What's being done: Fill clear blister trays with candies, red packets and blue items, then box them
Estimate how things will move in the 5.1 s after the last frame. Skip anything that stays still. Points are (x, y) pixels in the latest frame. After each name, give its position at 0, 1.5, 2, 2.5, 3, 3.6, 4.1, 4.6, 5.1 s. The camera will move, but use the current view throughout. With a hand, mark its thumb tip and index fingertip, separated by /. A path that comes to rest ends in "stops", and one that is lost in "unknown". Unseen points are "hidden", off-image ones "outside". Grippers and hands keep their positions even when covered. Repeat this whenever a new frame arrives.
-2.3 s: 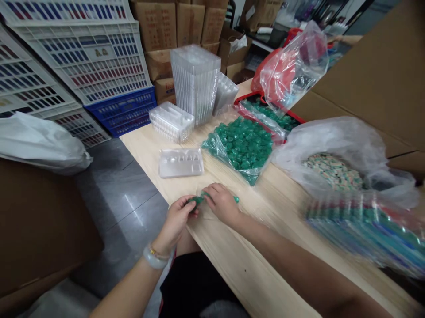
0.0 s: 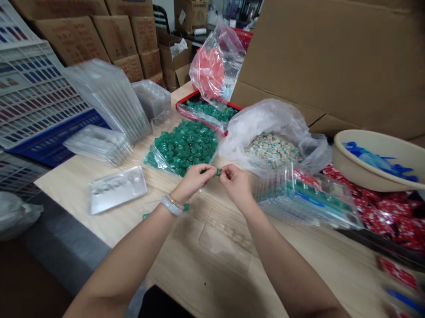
handful of green candies: (205, 171) (198, 244) (199, 238) (222, 239) (222, 245) (210, 244) (205, 246) (210, 243) (219, 238)
green candy: (218, 171) (220, 221) (210, 227) hidden hidden (209, 222) stops
left hand: (216, 171)/(217, 169) (209, 235)/(211, 230) (207, 238)/(211, 229) (223, 240)/(232, 231) (227, 245)/(231, 246) (214, 244)/(218, 235) (208, 241)/(209, 234) (213, 239)/(212, 228) (225, 239)/(226, 227)
right hand: (221, 174)/(218, 174) (221, 227)/(217, 224) (215, 230)/(211, 223) (227, 241)/(228, 246) (230, 246)/(229, 243) (222, 231)/(220, 230) (211, 228)/(213, 226) (220, 232)/(220, 226) (231, 243)/(227, 245)

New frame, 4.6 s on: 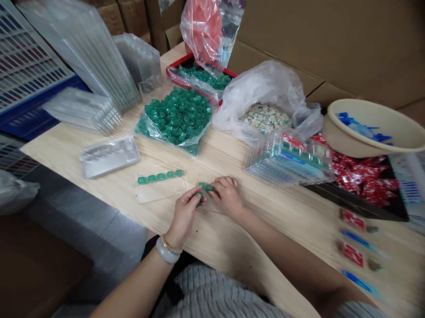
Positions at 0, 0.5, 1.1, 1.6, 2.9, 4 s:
clear blister tray for green candies: (214, 199) (214, 199) (214, 199) (214, 199) (214, 199) (224, 198)
handful of green candies: (200, 198) (209, 194) (218, 203) (220, 212) hidden hidden
left hand: (202, 194)/(203, 187) (214, 194)/(215, 186) (225, 205)/(231, 199) (229, 208)/(232, 205) (191, 125)/(192, 125) (220, 201)/(226, 187)
right hand: (210, 191)/(210, 188) (219, 198)/(216, 199) (232, 206)/(235, 216) (229, 212)/(223, 205) (227, 193)/(221, 192) (238, 194)/(233, 193)

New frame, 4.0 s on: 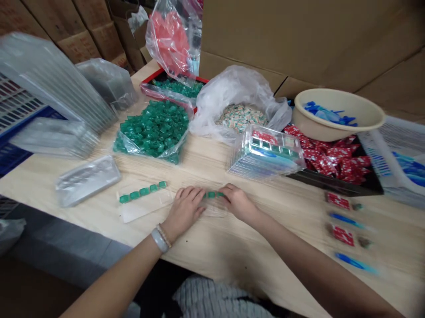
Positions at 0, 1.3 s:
clear blister tray for green candies: (145, 201) (258, 242)
clear blister tray for green candies: (212, 202) (423, 289)
left hand: (205, 207)/(209, 192) (293, 284)/(307, 249)
right hand: (223, 196)/(218, 196) outside

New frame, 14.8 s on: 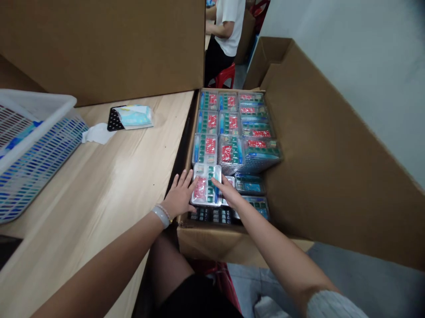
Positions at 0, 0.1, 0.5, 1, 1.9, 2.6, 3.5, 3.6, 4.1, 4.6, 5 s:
left hand: (195, 209)/(199, 177) (194, 209)/(197, 177) (194, 208)/(195, 177) (192, 195)/(191, 177) unknown
right hand: (212, 179)/(215, 172) (213, 180)/(214, 174) (219, 181)/(219, 177) (229, 182)/(230, 178) unknown

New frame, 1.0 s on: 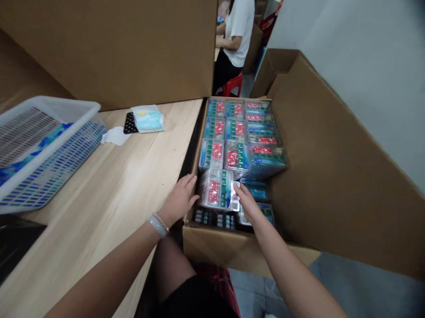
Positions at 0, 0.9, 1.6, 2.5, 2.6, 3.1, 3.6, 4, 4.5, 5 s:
single empty clear tray: hidden hidden hidden hidden hidden hidden hidden (41, 252) (23, 229) outside

